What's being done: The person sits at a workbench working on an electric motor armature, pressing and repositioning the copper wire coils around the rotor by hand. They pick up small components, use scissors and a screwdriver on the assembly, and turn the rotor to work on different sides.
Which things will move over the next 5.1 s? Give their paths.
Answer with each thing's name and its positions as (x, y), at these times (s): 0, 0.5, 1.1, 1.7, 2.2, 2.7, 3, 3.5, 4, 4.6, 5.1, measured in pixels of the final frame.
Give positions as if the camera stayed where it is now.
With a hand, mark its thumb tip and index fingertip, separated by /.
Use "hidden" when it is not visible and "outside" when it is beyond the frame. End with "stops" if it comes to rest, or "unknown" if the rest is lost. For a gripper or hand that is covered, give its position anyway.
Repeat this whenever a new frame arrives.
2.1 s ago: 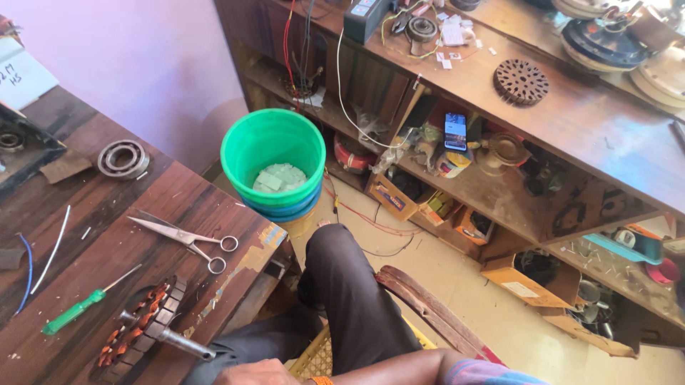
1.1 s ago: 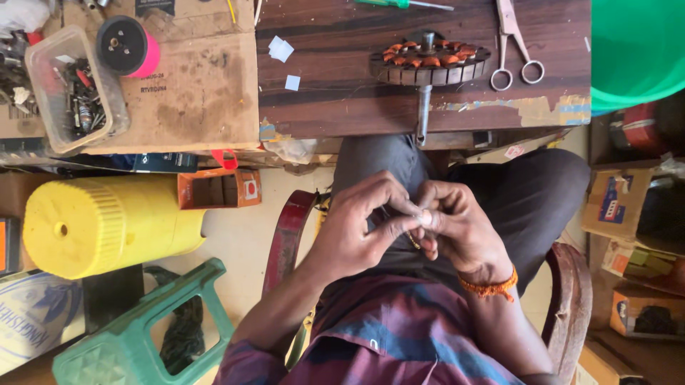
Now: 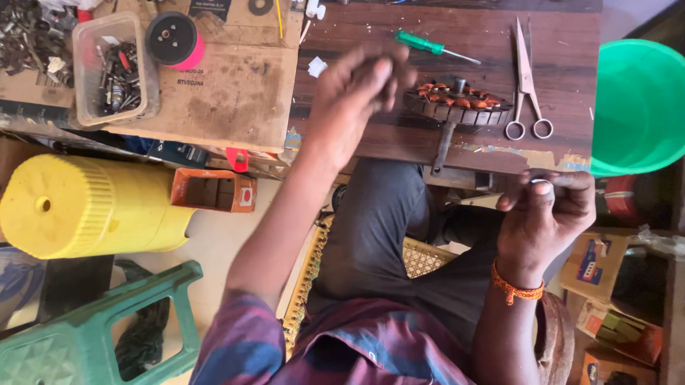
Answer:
motor armature with copper coils and shaft: (457, 105) (457, 105) (457, 105) (457, 105) (457, 105) (457, 105) (457, 105) (469, 100) (477, 85) (472, 74) (472, 84)
green-handled screwdriver: (433, 48) (433, 48) (433, 48) (433, 48) (433, 48) (442, 49) (439, 31) stops
small folded white paper piece: (539, 182) (548, 189) (545, 194) (546, 199) (539, 203) (557, 211) (552, 204) (566, 200) (480, 122) (474, 112) (494, 88)
left hand: (393, 71)/(404, 52) (428, 66)/(449, 61) (393, 55)/(417, 49) (368, 67)/(387, 52) (395, 23)/outside (449, 21)/(456, 21) (443, 75)/(447, 50) (461, 114)/(497, 37) (469, 103)/(497, 55) (470, 91)/(476, 60) (475, 96)/(480, 63)
right hand: (544, 181)/(545, 185) (549, 192)/(552, 195) (544, 197)/(548, 197) (545, 205)/(551, 203) (538, 209)/(543, 208) (554, 216)/(559, 215) (549, 209)/(553, 208) (567, 198)/(572, 200) (492, 120)/(496, 119) (487, 105)/(496, 104) (504, 92)/(516, 89)

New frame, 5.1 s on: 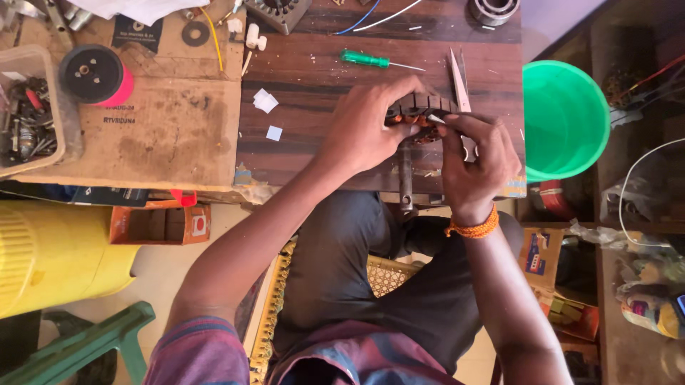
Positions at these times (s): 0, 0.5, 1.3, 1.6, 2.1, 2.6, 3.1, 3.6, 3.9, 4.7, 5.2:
motor armature with copper coils and shaft: (415, 114) (418, 117) (413, 123) (417, 126) (423, 118) (431, 118) (435, 105) (428, 109) (427, 146) (421, 138) (415, 137)
small folded white paper piece: (436, 119) (430, 127) (430, 133) (427, 133) (429, 121) (430, 125) (429, 113) (426, 120) hidden hidden hidden
left hand: (419, 125)/(420, 95) (418, 131)/(425, 99) (420, 139)/(435, 107) (419, 140)/(422, 108) (422, 134)/(414, 106) (423, 137)/(418, 119) (420, 125)/(410, 115) (420, 137)/(420, 117) (414, 167)/(431, 127) (414, 171)/(415, 117) (414, 155)/(401, 125)
right hand: (444, 122)/(455, 120) (443, 130)/(443, 124) (440, 139)/(446, 131) (440, 140)/(445, 136) (446, 124)/(442, 122) (447, 134)/(438, 126) (451, 127)/(430, 112) (448, 138)/(434, 119) (412, 163)/(448, 109) (410, 158)/(439, 119) (415, 150)/(433, 129)

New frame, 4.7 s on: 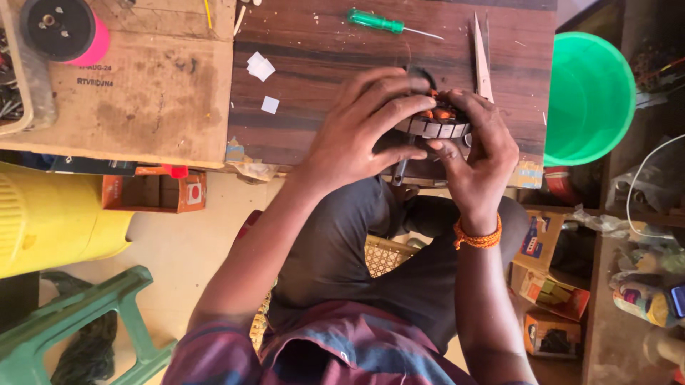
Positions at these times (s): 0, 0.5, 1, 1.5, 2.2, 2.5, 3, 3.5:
left hand: (422, 154)/(429, 95) (424, 138)/(413, 103) (422, 143)/(418, 104) (426, 142)/(420, 108) (435, 136)/(425, 109) (424, 149)/(435, 100) (418, 152)/(437, 115) (419, 153)/(442, 108)
right hand: (419, 140)/(455, 97) (425, 131)/(448, 108) (449, 136)/(467, 95) (462, 144)/(522, 95) (474, 132)/(522, 84) (520, 89)/(517, 66) (384, 25)/outside (540, 22)/outside

